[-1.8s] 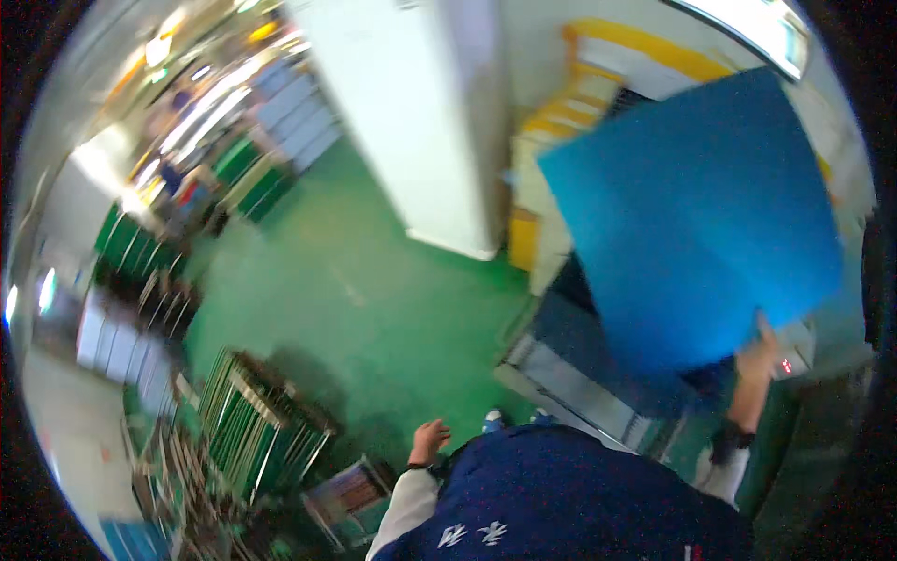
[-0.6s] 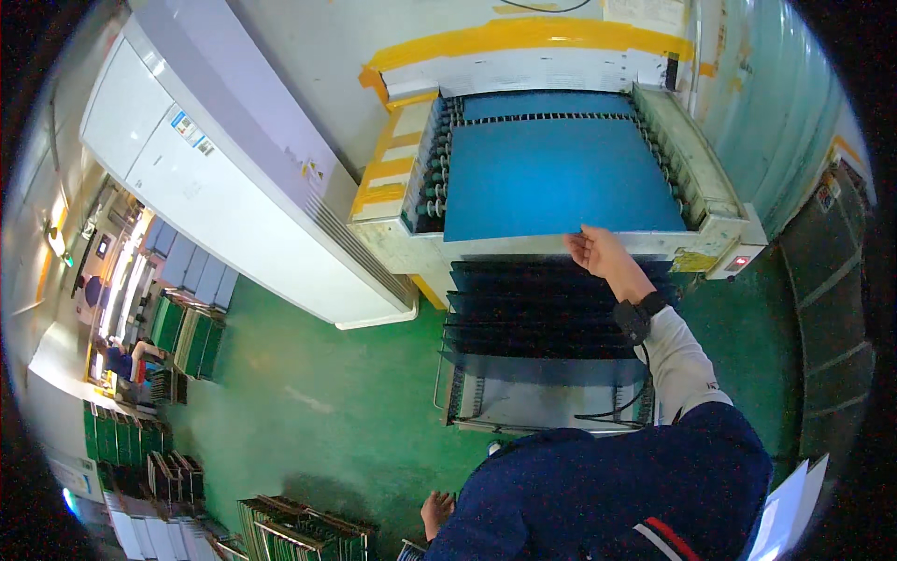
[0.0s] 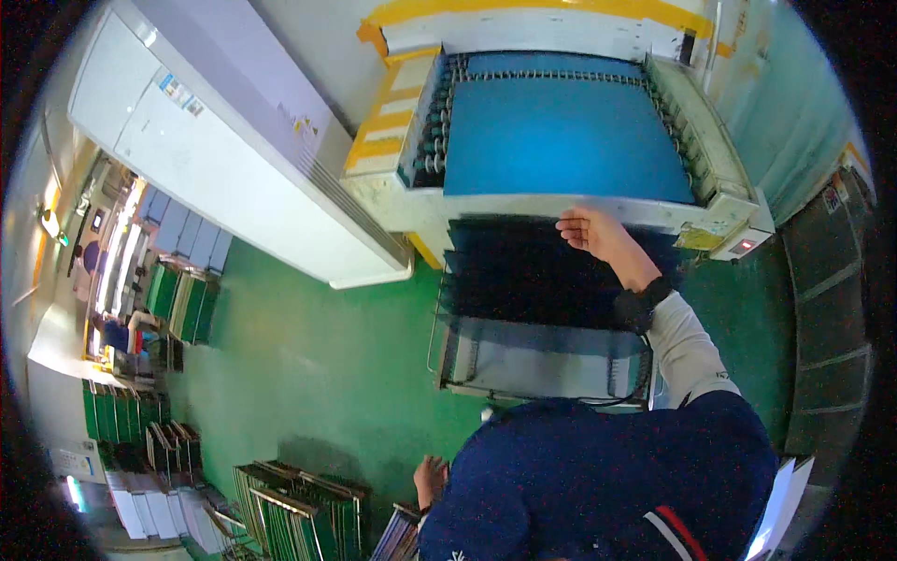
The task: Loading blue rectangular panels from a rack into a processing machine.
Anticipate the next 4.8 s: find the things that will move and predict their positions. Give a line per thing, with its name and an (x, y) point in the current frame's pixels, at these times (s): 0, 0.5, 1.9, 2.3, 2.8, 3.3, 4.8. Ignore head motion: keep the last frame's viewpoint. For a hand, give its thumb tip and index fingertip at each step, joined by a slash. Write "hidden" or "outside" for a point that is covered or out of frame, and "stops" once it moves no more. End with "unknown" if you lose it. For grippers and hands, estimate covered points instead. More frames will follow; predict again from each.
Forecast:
right hand: (578, 205)/(566, 217) (540, 328)/(538, 316) (557, 327)/(563, 311) stops

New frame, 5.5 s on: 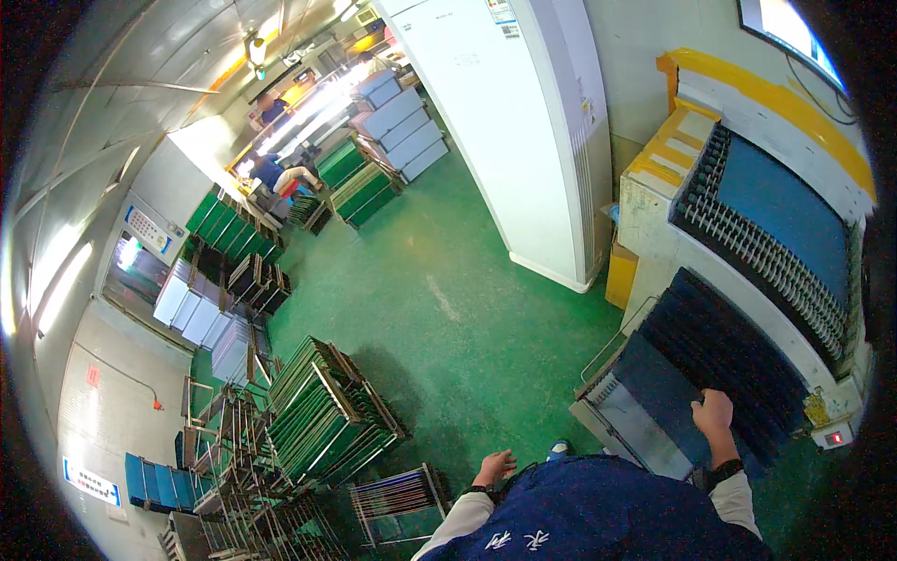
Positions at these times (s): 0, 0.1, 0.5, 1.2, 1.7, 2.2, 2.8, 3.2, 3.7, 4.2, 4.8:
left hand: (508, 451)/(511, 454) (508, 451)/(511, 454) (507, 452)/(510, 455) (508, 452)/(510, 454) (508, 452)/(510, 455) (499, 451)/(502, 454) (482, 462)/(487, 463) (481, 469)/(487, 471) (488, 450)/(493, 452) (489, 461)/(491, 457) (488, 458)/(493, 460)

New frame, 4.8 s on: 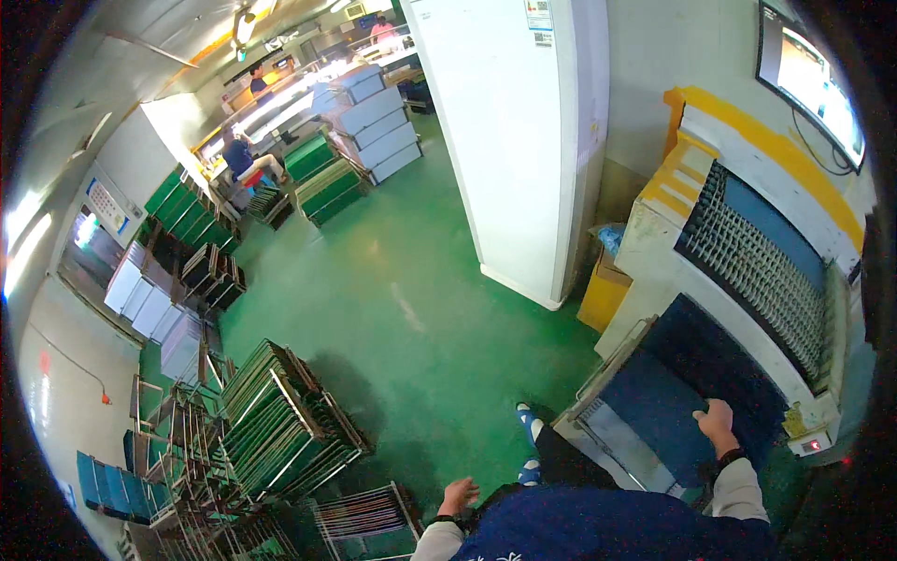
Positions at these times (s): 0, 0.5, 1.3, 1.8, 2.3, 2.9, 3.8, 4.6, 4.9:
blue rectangular panel: (663, 414) (663, 414) (671, 428) (758, 377) (804, 322) (790, 299) (809, 292) (799, 271) (799, 271)
left hand: (470, 479)/(474, 481) (476, 465)/(480, 468) (489, 462)/(490, 464) (500, 463)/(500, 461) (511, 467)/(508, 465) (494, 473)/(495, 476) (501, 472)/(500, 475) (515, 479)/(512, 476) (508, 471)/(506, 470)
right hand: (697, 416)/(709, 404) (697, 416)/(709, 401) (685, 433)/(693, 427) (783, 423)/(790, 412) (803, 383)/(801, 374) (775, 338)/(768, 340) (775, 325)/(764, 326) (710, 421)/(710, 412) (709, 418)/(714, 405)

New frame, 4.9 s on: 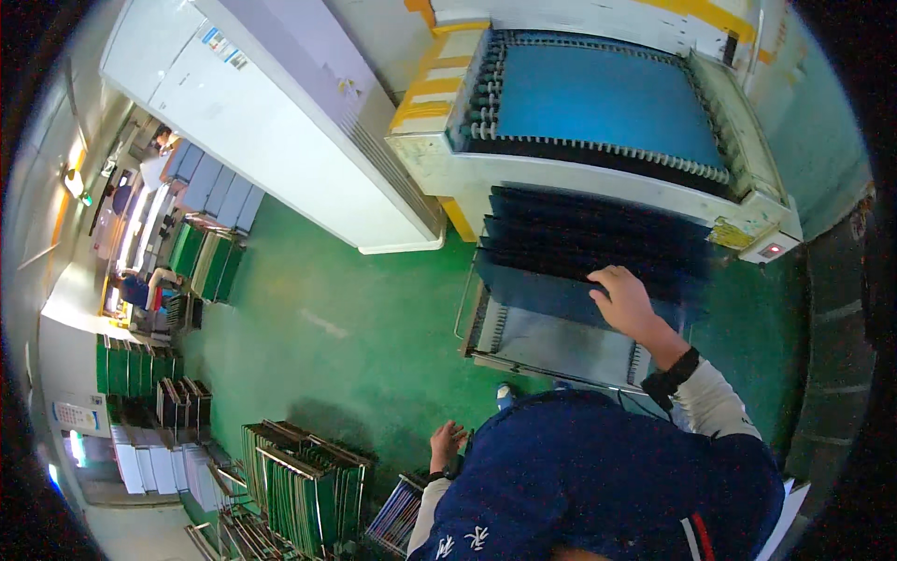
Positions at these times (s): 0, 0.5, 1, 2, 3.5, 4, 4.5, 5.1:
right hand: (594, 299)/(594, 282) (604, 296)/(612, 289) (603, 294)/(612, 282) stops

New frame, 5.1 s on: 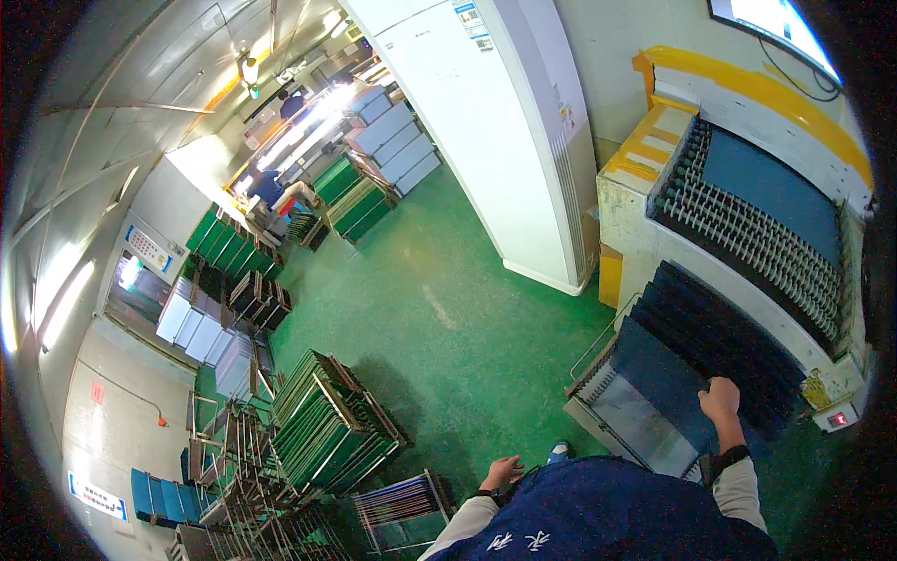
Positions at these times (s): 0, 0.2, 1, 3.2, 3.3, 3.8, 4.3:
blue rectangular panel: (669, 384) (669, 384) (669, 384) (786, 253) stops
right hand: (703, 396)/(713, 384) (703, 395)/(713, 384) (703, 395)/(713, 385) (819, 336)/(818, 319) (807, 331)/(806, 317) (775, 310)/(772, 311) (761, 305)/(754, 307)

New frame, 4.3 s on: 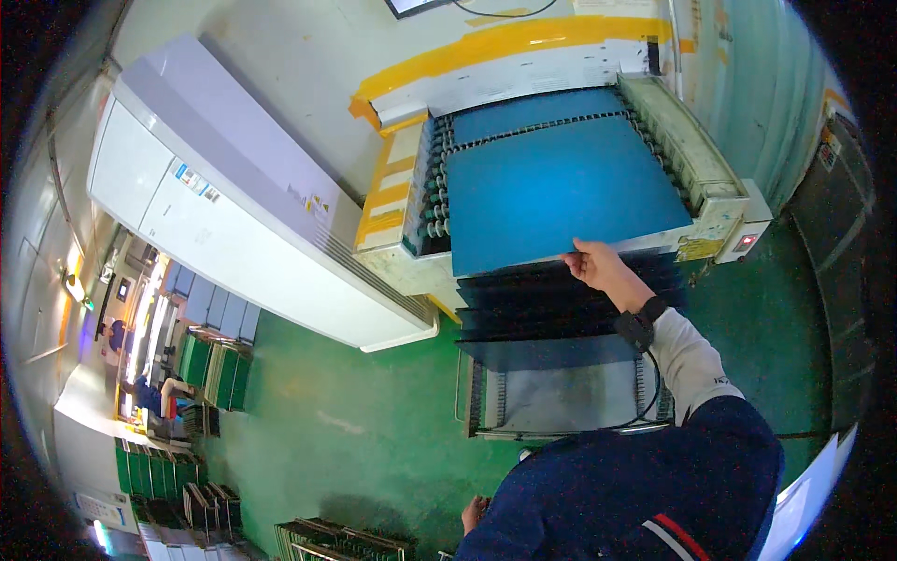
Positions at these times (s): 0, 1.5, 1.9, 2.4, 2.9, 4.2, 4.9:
blue rectangular panel: (561, 189) (512, 226) stops
right hand: (577, 240)/(572, 247) (560, 290)/(558, 298) (564, 342)/(565, 337) (579, 342)/(587, 336) stops

